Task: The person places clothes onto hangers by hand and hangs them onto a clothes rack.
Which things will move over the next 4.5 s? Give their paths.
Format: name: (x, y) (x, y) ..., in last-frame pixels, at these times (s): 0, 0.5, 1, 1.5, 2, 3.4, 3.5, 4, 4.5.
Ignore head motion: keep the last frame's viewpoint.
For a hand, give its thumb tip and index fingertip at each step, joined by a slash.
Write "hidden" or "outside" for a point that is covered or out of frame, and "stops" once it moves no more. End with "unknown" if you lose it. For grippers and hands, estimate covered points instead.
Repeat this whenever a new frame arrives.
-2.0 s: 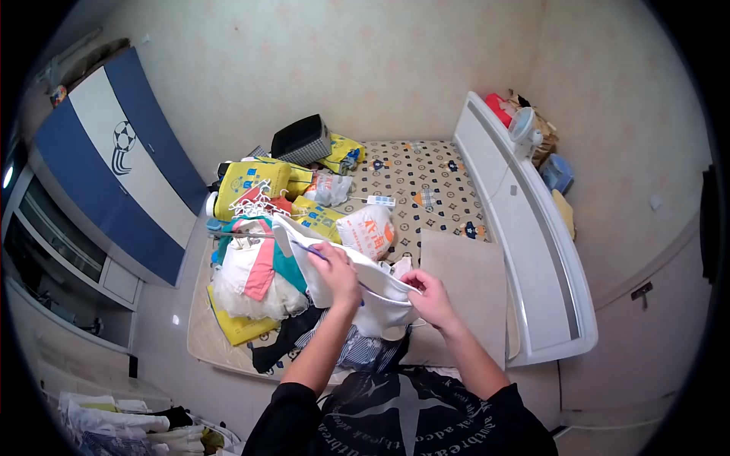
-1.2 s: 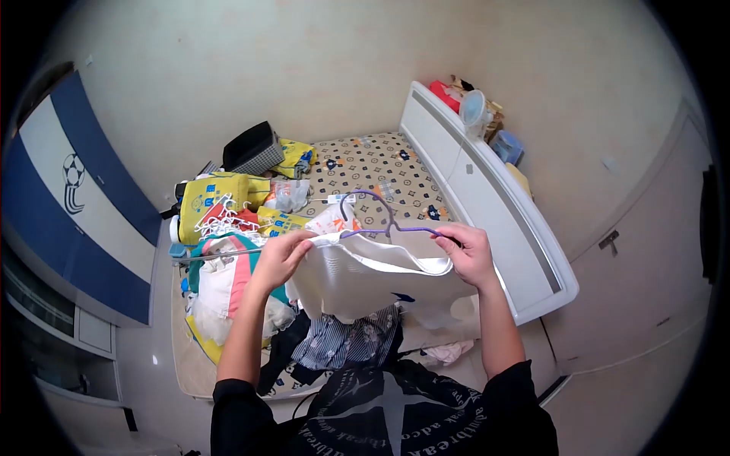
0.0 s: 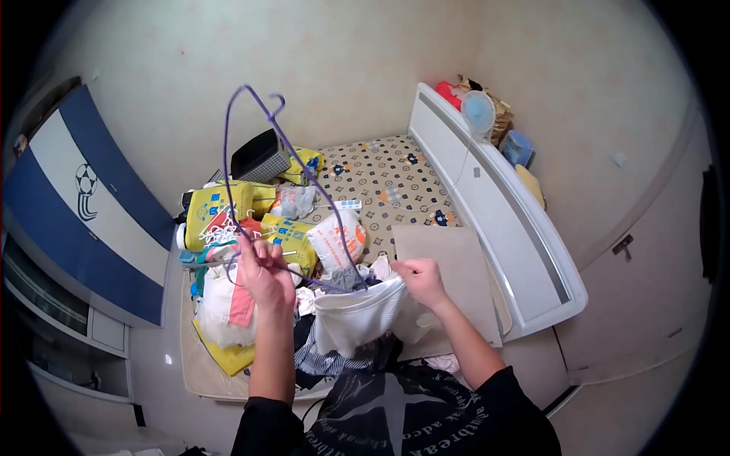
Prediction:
white knit vest with blue lettering: (363, 317) (377, 316) (350, 291) (340, 310) (382, 316) (409, 326) (409, 326) (401, 317) (396, 324)
purple wire hanger: (279, 194) (382, 221) (345, 192) (272, 244) (334, 306) (376, 275) (389, 276) stops
left hand: (235, 238)/(251, 238) (364, 246)/(366, 243) (320, 230)/(320, 224) (252, 278)/(253, 274) (309, 310)/(308, 310) (359, 327)/(357, 316) (341, 312)/(336, 304) (363, 329)/(366, 317) (372, 298)/(367, 291)
right hand: (394, 264)/(403, 276) (385, 253)/(386, 246) (391, 331)/(392, 318) (419, 277)/(416, 275) (398, 261)/(405, 258) (447, 288)/(441, 277) (463, 289)/(457, 279) (445, 289)/(440, 280) (452, 278)/(446, 269)

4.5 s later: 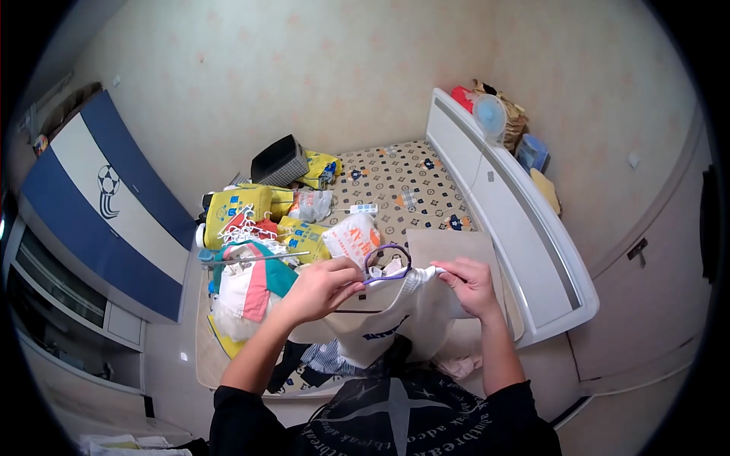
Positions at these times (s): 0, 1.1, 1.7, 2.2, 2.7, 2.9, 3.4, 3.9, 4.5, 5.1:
white knit vest with blue lettering: (394, 319) (393, 258) (497, 327) (484, 317) (475, 315) stops
purple wire hanger: (386, 274) (363, 174) (469, 255) (470, 253) (460, 261) stops
white baby shirt with pink print and trim: (322, 300) (322, 300) (322, 300) (322, 300) (322, 300) (322, 300) (322, 300) (322, 300) (311, 296) (323, 315)
pink wire hanger: hidden hidden hidden hidden hidden hidden (352, 351) (324, 338) (289, 356) (292, 293)
left hand: (363, 289)/(360, 282) (322, 203)/(328, 214) (440, 263)/(442, 275) (460, 256)/(460, 262) (435, 259)/(437, 258) (392, 296)/(394, 297) (338, 349)/(343, 348) (309, 336)/(317, 333) (281, 360)/(286, 363) (312, 300)/(301, 300)
right hand: (444, 274)/(438, 265) (427, 292)/(434, 283) (540, 386)/(546, 381) (533, 353)/(537, 353) (478, 340)/(480, 332) (424, 330)/(425, 323) (370, 316)/(369, 319) (344, 356)/(342, 357) (325, 308)/(326, 306) (350, 328)/(344, 317)

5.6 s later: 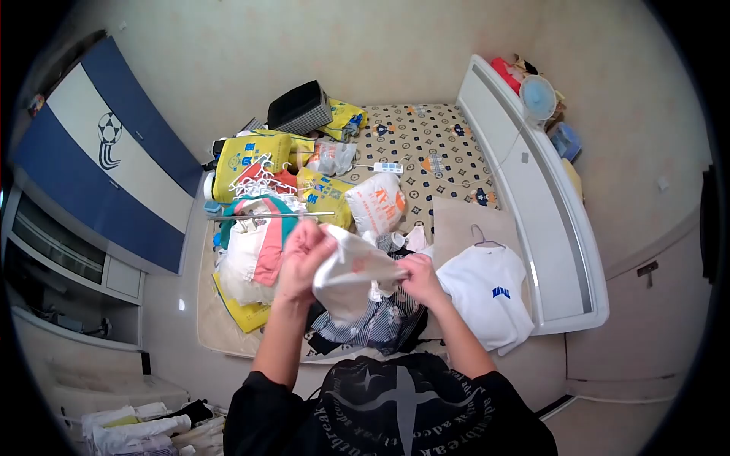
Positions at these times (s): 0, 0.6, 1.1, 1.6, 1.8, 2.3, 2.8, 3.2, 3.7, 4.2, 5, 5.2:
white baby shirt with pink print and trim: (351, 274) (395, 268) (437, 277) (426, 291) (424, 289) (428, 286) (426, 293) (437, 291) (481, 303) (453, 311) (486, 310) (490, 315)
pink wire hanger: (302, 252) (268, 223) (419, 266) (424, 252) (394, 250) (415, 242) (409, 254) (407, 249) (434, 291) (432, 287) (463, 278) (472, 282)
left hand: (332, 241)/(312, 245) (284, 215)/(280, 222) (441, 280)/(438, 266) (420, 271)/(422, 271) (397, 261)/(404, 261) (413, 277)/(406, 274) (414, 282)/(409, 277) (394, 258)/(396, 261) (419, 292)/(419, 301) (440, 295)/(439, 302) (470, 313)/(472, 288) (468, 312)/(472, 289)
right hand: (398, 280)/(395, 265) (459, 261)/(451, 246) (441, 289)/(444, 273) (447, 285)/(449, 285) (455, 282)/(455, 282) (468, 269)/(464, 266) (478, 273)/(486, 264) (472, 270)/(469, 271) (489, 270)/(491, 271) (468, 298)/(469, 289) (513, 286)/(512, 282) (520, 292)/(519, 287)

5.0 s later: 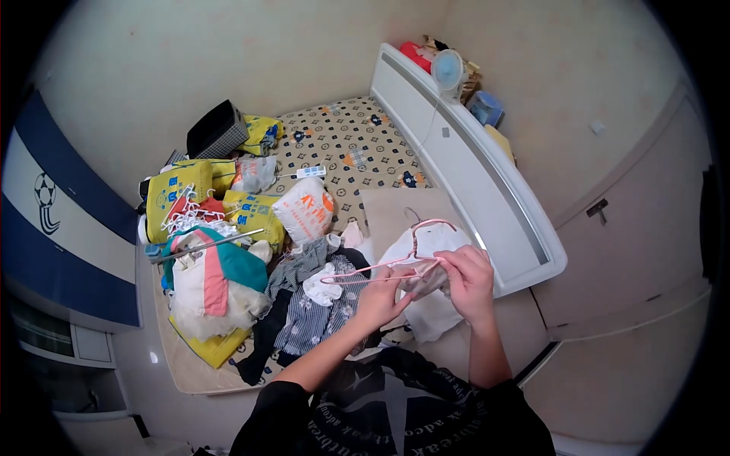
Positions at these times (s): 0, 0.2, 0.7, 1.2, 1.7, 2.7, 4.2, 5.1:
white baby shirt with pink print and trim: (425, 291) (431, 295) (419, 297) (411, 287) (386, 300) (426, 267) (437, 267) (437, 267)
pink wire hanger: (394, 264) (404, 267) (428, 266) (411, 268) (402, 271) (438, 252) (417, 220) (417, 220)
left hand: (413, 296)/(408, 271) (411, 295)/(408, 273) (368, 302)/(358, 291) (381, 298)/(382, 279) (386, 271)/(386, 271) (431, 248)/(434, 236) (379, 277)/(377, 274) (292, 308)/(304, 307)
right hand: (444, 261)/(442, 258) (454, 265)/(451, 260) (472, 263)/(470, 259) (444, 269)/(443, 265) (441, 274)/(439, 267) (476, 272)/(476, 268) (422, 251)/(422, 243) (312, 328)/(305, 326)

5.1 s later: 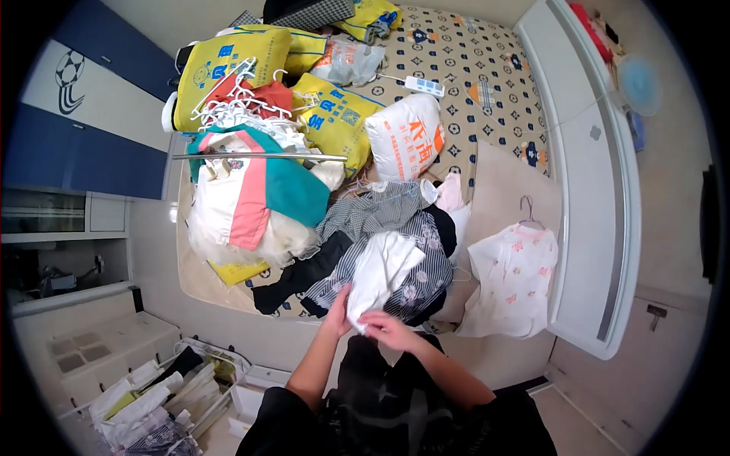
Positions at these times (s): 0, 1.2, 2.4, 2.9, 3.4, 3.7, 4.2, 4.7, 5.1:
small plain white garment: (380, 274) (315, 309) (382, 299) (468, 296) (477, 292) (473, 306) (456, 282) (505, 313) (508, 308)
pink wire hanger: hidden (369, 205) (481, 326) (509, 329) (530, 341) (538, 346) (613, 309) (619, 323) (636, 313)
gray checked garment: (374, 210) (359, 242) hidden hidden hidden hidden hidden hidden hidden
left hand: (349, 285)/(364, 283) (303, 321)/(310, 304) (374, 347)/(379, 299) (484, 352)/(493, 307) (492, 368)/(501, 319) (468, 324)/(461, 315) (318, 281)/(337, 262) (499, 371)/(516, 340) (486, 355)/(481, 341)
right hand: (368, 331)/(359, 322) (386, 227)/(398, 214) (485, 326)/(483, 314) (481, 375)/(506, 336) (515, 360)/(514, 347) (537, 341)/(533, 345) (603, 320)/(598, 318) (576, 367)/(576, 354) (603, 337)/(601, 327)

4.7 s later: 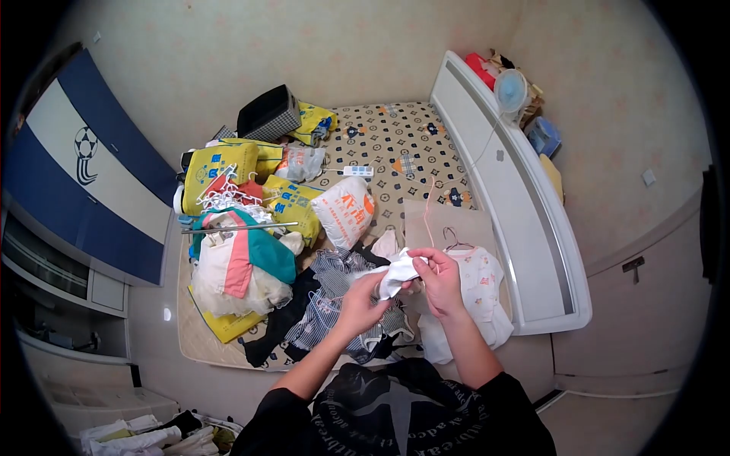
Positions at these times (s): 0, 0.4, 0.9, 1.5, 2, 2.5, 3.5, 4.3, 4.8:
small plain white garment: (396, 275) (402, 274) (372, 290) (383, 300) (373, 305) (380, 294) (377, 286) (386, 295) (379, 289)
pink wire hanger: (430, 222) (481, 226) (461, 270) (444, 279) (396, 242) (427, 268) (393, 269) (419, 256) (413, 300)
left hand: (390, 301)/(386, 270) (358, 273)/(359, 271) (367, 258)/(374, 265) (367, 250)/(379, 266) (362, 250)/(376, 269) (380, 277)/(387, 265) (380, 288)/(372, 277) (363, 267)/(371, 266) (368, 268)/(368, 268)
right hand: (415, 259)/(409, 251) (457, 251)/(453, 246) (455, 285)/(453, 255) (439, 296)/(434, 263) (457, 286)/(447, 253) (433, 272)/(420, 269) (384, 285)/(388, 283) (425, 270)/(425, 268) (419, 307)/(416, 307)

